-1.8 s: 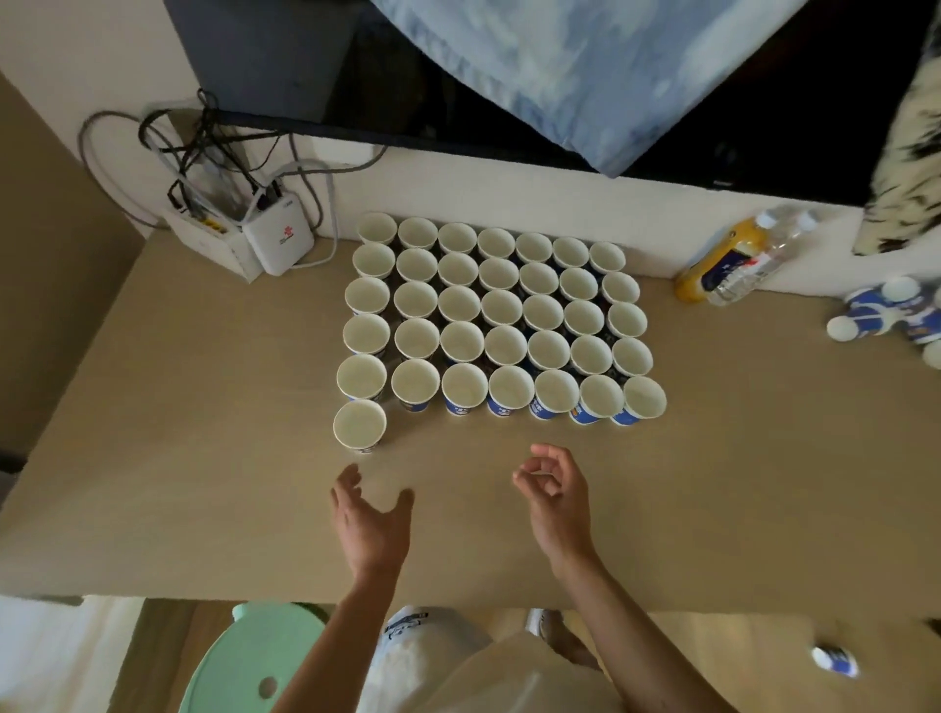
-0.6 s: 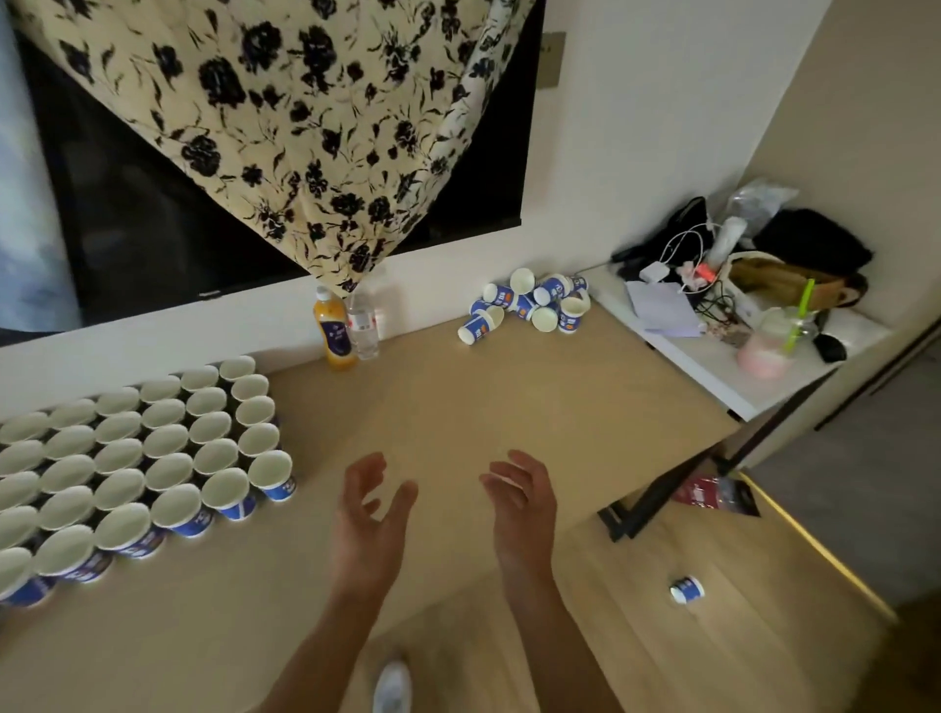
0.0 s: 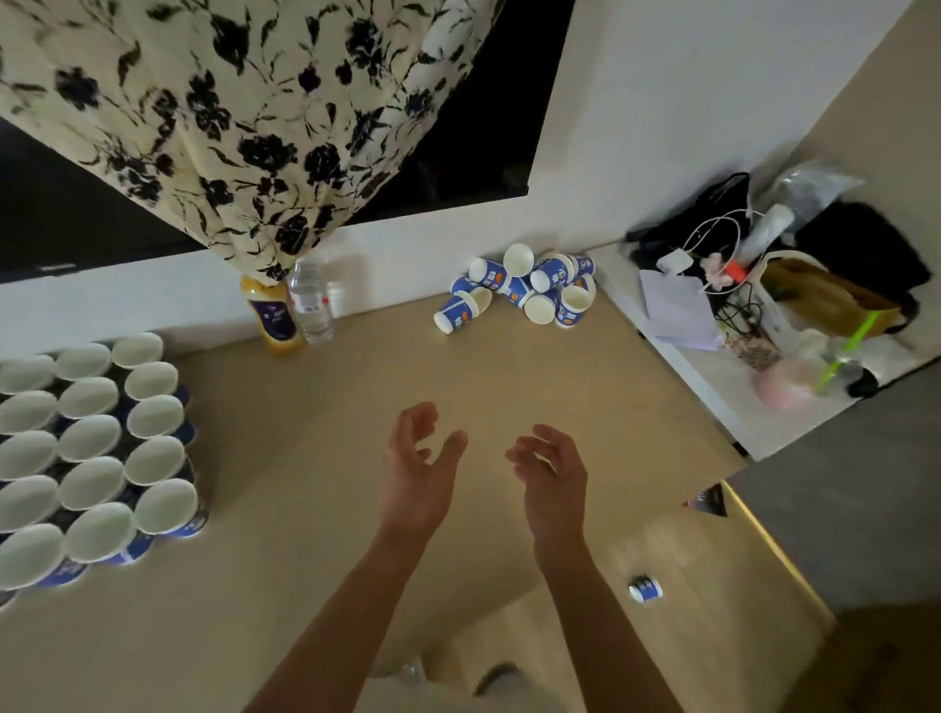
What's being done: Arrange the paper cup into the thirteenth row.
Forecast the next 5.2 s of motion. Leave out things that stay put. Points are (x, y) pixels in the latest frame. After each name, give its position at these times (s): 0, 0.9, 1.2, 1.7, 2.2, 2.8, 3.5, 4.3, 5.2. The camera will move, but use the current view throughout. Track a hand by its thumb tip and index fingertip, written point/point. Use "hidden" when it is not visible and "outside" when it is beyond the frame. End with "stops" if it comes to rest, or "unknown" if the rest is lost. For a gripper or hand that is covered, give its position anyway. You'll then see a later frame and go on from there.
blue and white paper cup: (453, 315) (457, 310) (452, 314) (489, 336) (500, 351) (456, 389) (409, 400) outside outside
blue and white paper cup: (472, 294) (472, 294) (472, 294) (472, 294) (472, 294) (373, 327) (391, 347) (265, 585) outside
left hand: (459, 432)/(439, 411) (462, 364)/(448, 354) (464, 372)/(450, 363) (502, 354)/(456, 334) (521, 362)/(497, 353) (480, 398)/(456, 385) (441, 402)/(403, 402) (198, 706)/outside outside
right hand: (508, 455)/(528, 435) (466, 313)/(474, 308) (463, 314)/(465, 318) (506, 330)/(510, 334) (527, 316)/(522, 298) (400, 317)/(366, 306) (408, 364)/(391, 331) (250, 636)/(252, 562) outside

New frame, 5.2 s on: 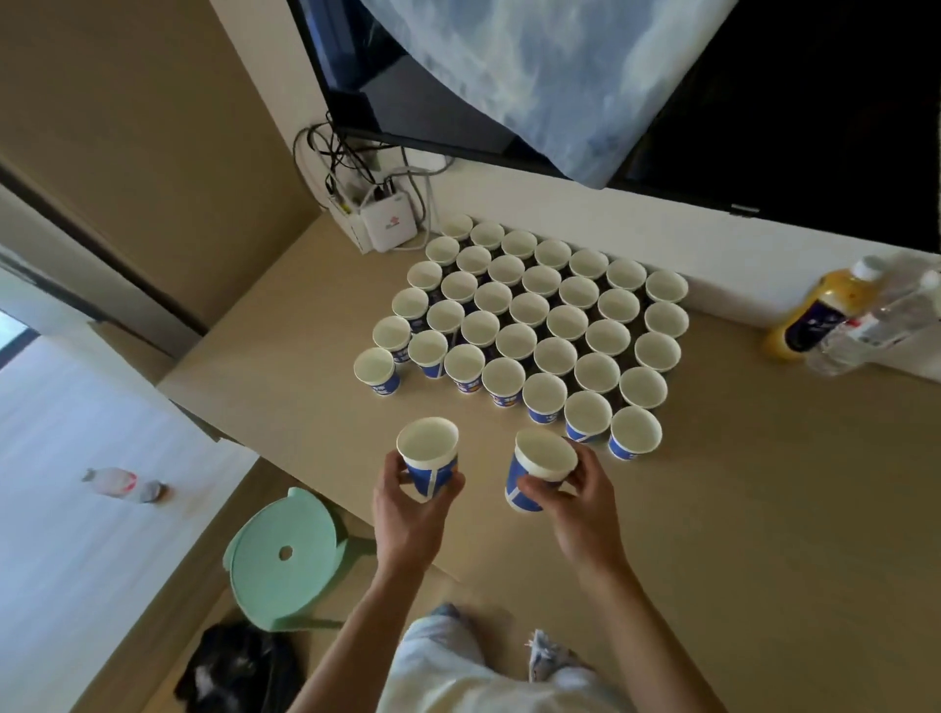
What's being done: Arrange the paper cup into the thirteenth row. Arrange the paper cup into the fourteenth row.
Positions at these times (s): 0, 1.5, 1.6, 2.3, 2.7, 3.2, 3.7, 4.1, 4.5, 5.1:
blue and white paper cup: (428, 453) (413, 388) stops
blue and white paper cup: (538, 468) (434, 413) (437, 417) (442, 404) (444, 398) (448, 401) stops
left hand: (462, 477)/(423, 451) (424, 411)/(402, 405) (423, 408)/(403, 405) (415, 436)/(405, 433) (409, 431)/(401, 429) (405, 442)/(398, 441) (485, 457)/(478, 451) (650, 488)/(642, 467) outside/(919, 660) outside
right hand: (522, 484)/(543, 447) (440, 441)/(479, 424) (441, 445)/(480, 427) (433, 429)/(467, 402) (437, 420)/(464, 392) (439, 426)/(477, 399) (533, 476)/(575, 470) (719, 532)/(782, 540) outside outside

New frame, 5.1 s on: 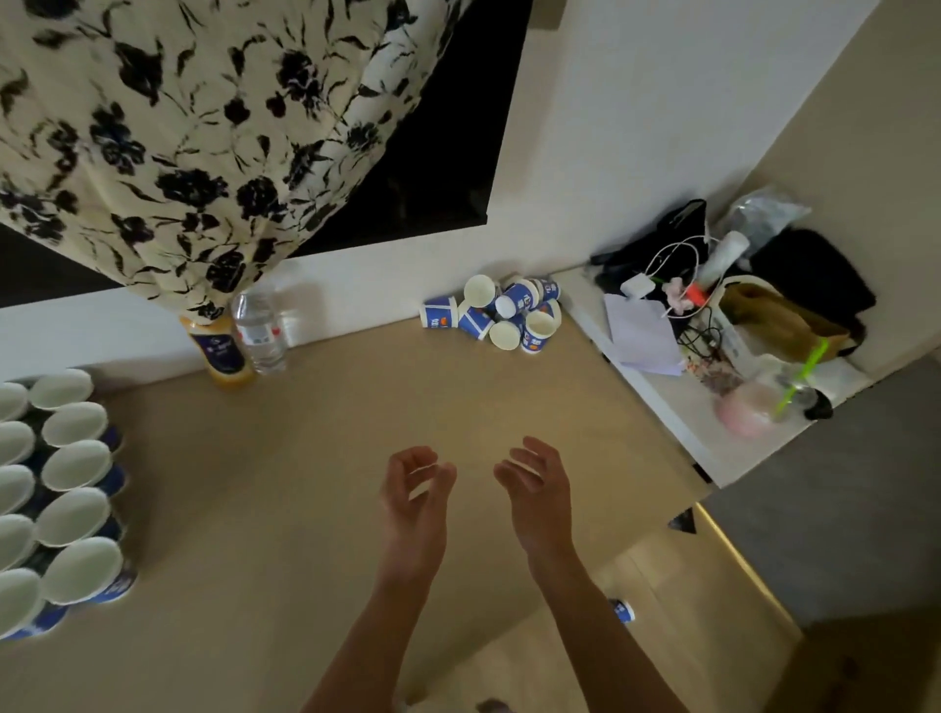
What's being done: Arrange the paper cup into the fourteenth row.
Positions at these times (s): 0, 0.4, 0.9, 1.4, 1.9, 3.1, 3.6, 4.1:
blue and white paper cup: (538, 331) (538, 331) (540, 324) (541, 333) (549, 360) (508, 405) (392, 529) outside
blue and white paper cup: (516, 298) (516, 298) (516, 298) (516, 298) (516, 298) (532, 305) (456, 434) (250, 702)
left hand: (446, 464)/(434, 458) (493, 411)/(477, 406) (524, 386)/(508, 387) (526, 400)/(513, 389) (572, 373)/(538, 344) (540, 409)/(509, 393) (437, 524)/(390, 524) outside
right hand: (495, 469)/(519, 445) (525, 390)/(549, 371) (525, 335)/(549, 308) (533, 338)/(549, 305) (555, 368)/(543, 316) (536, 313)/(544, 301) (460, 456)/(454, 403) outside/(240, 652)

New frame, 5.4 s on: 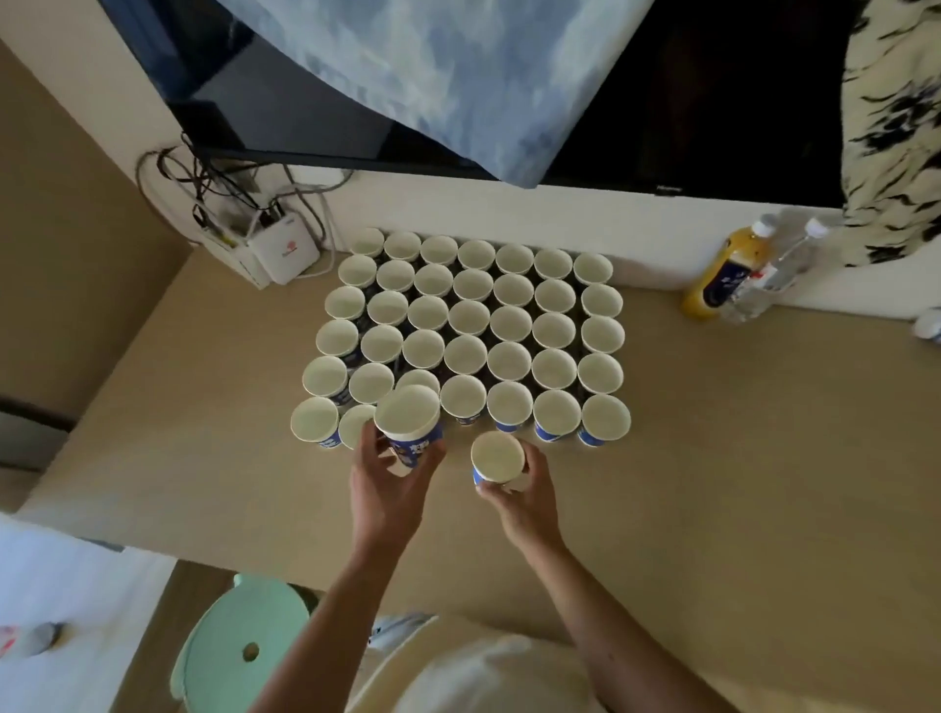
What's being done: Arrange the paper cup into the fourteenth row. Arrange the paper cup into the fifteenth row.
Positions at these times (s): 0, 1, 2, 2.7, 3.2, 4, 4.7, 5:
blue and white paper cup: (409, 422) (371, 421) (526, 456) (513, 451) (504, 450) stops
blue and white paper cup: (497, 460) (461, 443) stops
left hand: (442, 446)/(406, 417) (390, 446)/(365, 410) (459, 491)/(441, 427) (437, 476)/(417, 426) (568, 493)/(554, 446) outside outside outside
right hand: (479, 485)/(507, 446) (452, 471)/(479, 433) (495, 473)/(527, 450) (497, 483)/(522, 443) (624, 499)/(673, 484) outside outside outside

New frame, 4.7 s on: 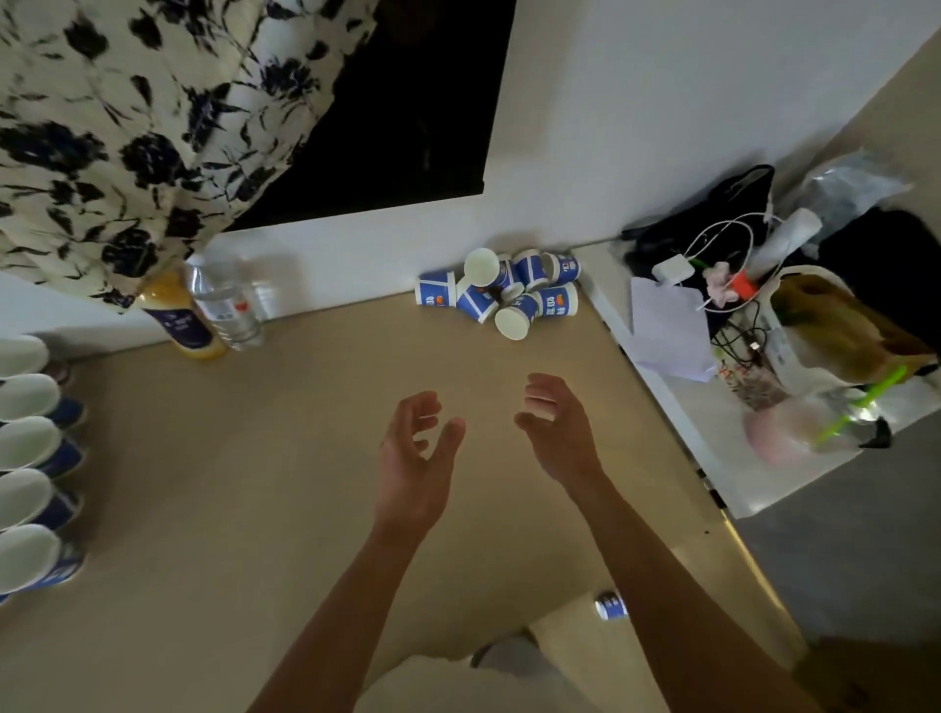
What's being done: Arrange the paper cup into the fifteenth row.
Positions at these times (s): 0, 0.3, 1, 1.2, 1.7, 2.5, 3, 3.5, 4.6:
blue and white paper cup: (516, 318) (516, 318) (518, 334) (518, 339) (558, 364) (552, 372) (532, 387) (379, 517) outside
blue and white paper cup: (556, 301) (556, 301) (556, 301) (556, 301) (556, 301) (564, 392) (564, 371) (457, 426) outside
left hand: (455, 419)/(439, 399) (482, 376)/(463, 360) (509, 377)/(485, 367) (525, 373)/(498, 364) (574, 391)/(531, 355) (564, 391)/(525, 368) (543, 407)/(504, 385) (415, 514)/(347, 505) outside
right hand: (519, 418)/(526, 382) (532, 367)/(523, 331) (534, 345)/(508, 318) (526, 356)/(511, 322) (557, 376)/(552, 351) (577, 410)/(580, 373) (561, 385)/(570, 348) (451, 465)/(466, 401) outside

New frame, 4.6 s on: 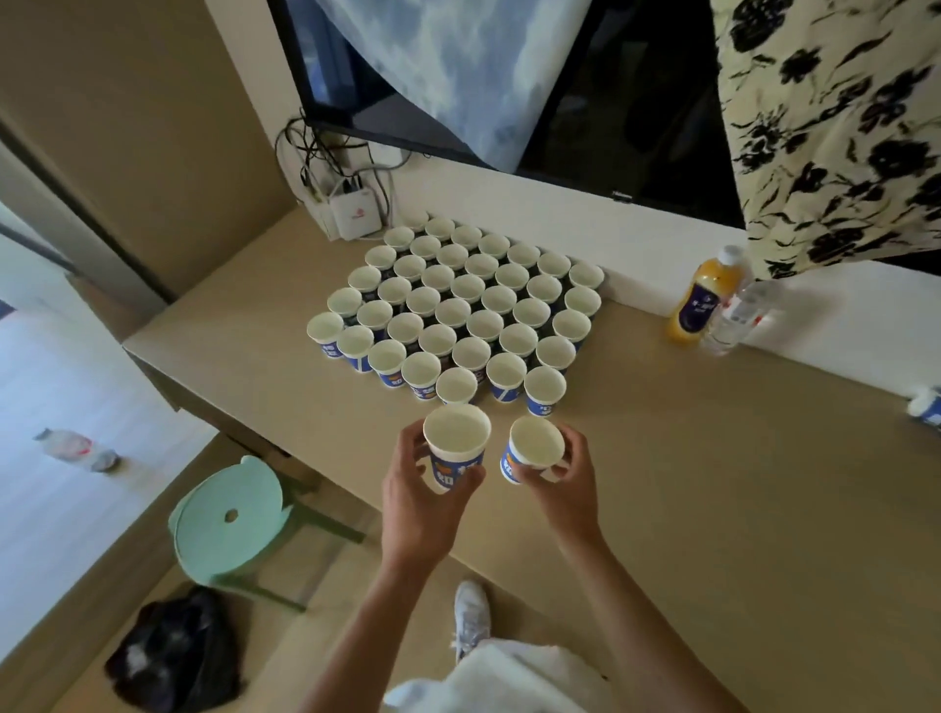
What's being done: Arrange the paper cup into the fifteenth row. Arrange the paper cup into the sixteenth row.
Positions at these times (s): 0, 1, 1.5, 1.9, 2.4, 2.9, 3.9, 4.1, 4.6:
blue and white paper cup: (456, 442) (426, 360) (454, 367) (517, 379) (539, 428) stops
blue and white paper cup: (532, 448) (496, 410) stops
left hand: (479, 471)/(442, 428) (440, 387)/(420, 349) (463, 395)/(446, 353) (523, 415)/(506, 367) (487, 412)/(470, 368) (489, 414)/(474, 371) (563, 491)/(547, 446) (626, 520)/(612, 473) outside/(930, 493)
right hand: (511, 463)/(544, 427) (485, 430)/(512, 407) (522, 437)/(549, 415) (502, 392)/(528, 363) (517, 445)/(553, 419) (522, 450)/(549, 418) (618, 499)/(650, 477) (677, 525)/(714, 507) outside

